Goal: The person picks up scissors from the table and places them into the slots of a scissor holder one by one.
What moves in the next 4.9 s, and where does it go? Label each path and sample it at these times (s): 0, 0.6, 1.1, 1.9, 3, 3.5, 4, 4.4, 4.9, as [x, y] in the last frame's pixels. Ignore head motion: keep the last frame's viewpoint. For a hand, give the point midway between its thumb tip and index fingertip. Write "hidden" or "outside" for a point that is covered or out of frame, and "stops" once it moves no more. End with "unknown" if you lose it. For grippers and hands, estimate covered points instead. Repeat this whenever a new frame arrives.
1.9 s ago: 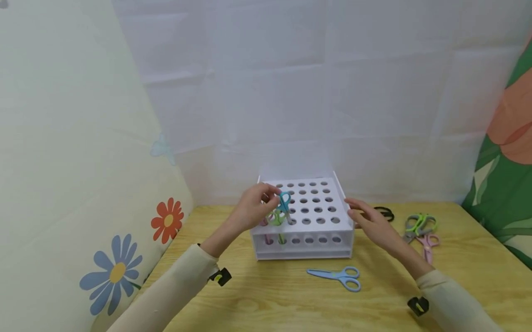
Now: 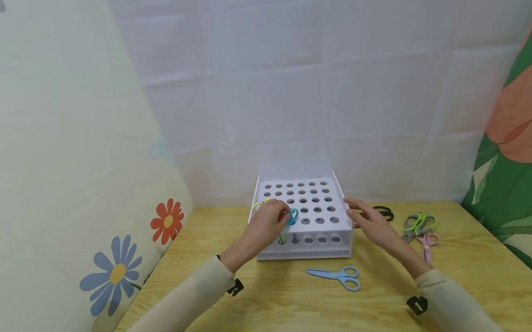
light blue scissors: [337, 276] [337, 276] [337, 276] [337, 276] [336, 276] [328, 274] [321, 266] [319, 261] [319, 256]
left hand: [280, 214] [269, 211] [245, 197] [245, 204] stops
right hand: [337, 205] [338, 205] [355, 211] [343, 268] [340, 275] [329, 271] [323, 259] [320, 254] [320, 249]

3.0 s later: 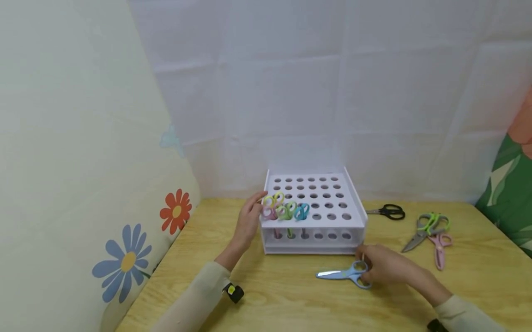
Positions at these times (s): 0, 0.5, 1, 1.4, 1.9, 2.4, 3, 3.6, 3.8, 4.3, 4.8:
light blue scissors: [347, 274] [338, 271] [333, 263] [331, 259] [331, 253] [334, 233] [336, 212] [330, 211] [327, 210] [320, 210] [316, 214]
right hand: [350, 273] [339, 268] [334, 257] [331, 251] [331, 246] [337, 229] [342, 209] [331, 203] [326, 201] [312, 199] [306, 201]

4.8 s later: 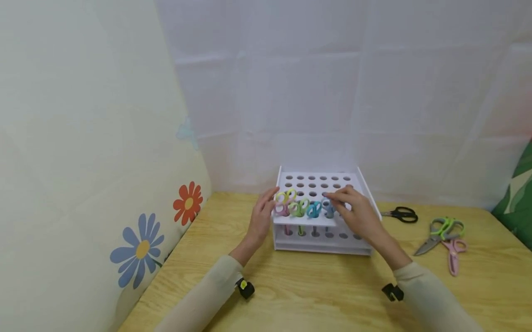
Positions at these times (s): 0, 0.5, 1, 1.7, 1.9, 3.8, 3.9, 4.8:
right hand: [320, 199] [316, 204] [316, 203] [338, 200] [356, 197] unknown

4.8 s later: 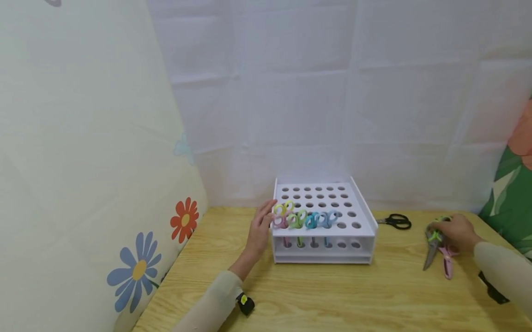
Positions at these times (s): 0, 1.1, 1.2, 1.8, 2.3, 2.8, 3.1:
large green and gray scissors: [435, 241] [435, 239] [435, 239] [431, 236] [419, 218] [408, 202] [388, 197]

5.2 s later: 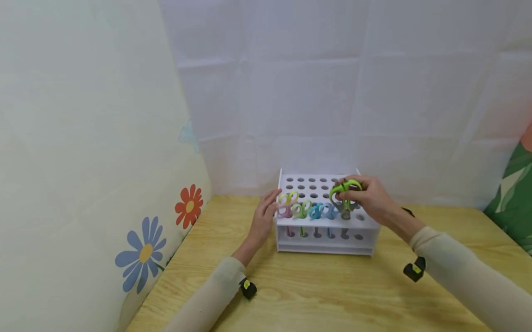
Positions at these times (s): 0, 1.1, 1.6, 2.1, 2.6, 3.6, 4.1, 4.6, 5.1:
black-handled scissors: [407, 212] [407, 212] [407, 212] [407, 212] [407, 212] [392, 214] [392, 215] [393, 215] [397, 212]
right hand: [329, 190] [329, 195] [337, 189] [361, 187] [379, 199] [407, 214] unknown

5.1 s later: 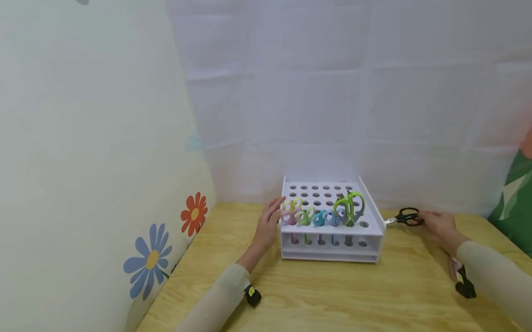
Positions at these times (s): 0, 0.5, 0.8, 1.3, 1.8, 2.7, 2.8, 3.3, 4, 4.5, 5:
black-handled scissors: [400, 218] [400, 215] [402, 214] [412, 203] [423, 186] [383, 187] [379, 187] [366, 195] [359, 205] stops
right hand: [406, 215] [408, 209] [408, 205] [421, 191] [436, 169] [390, 167] [384, 167] [362, 177] [352, 191] [352, 192] [360, 192]

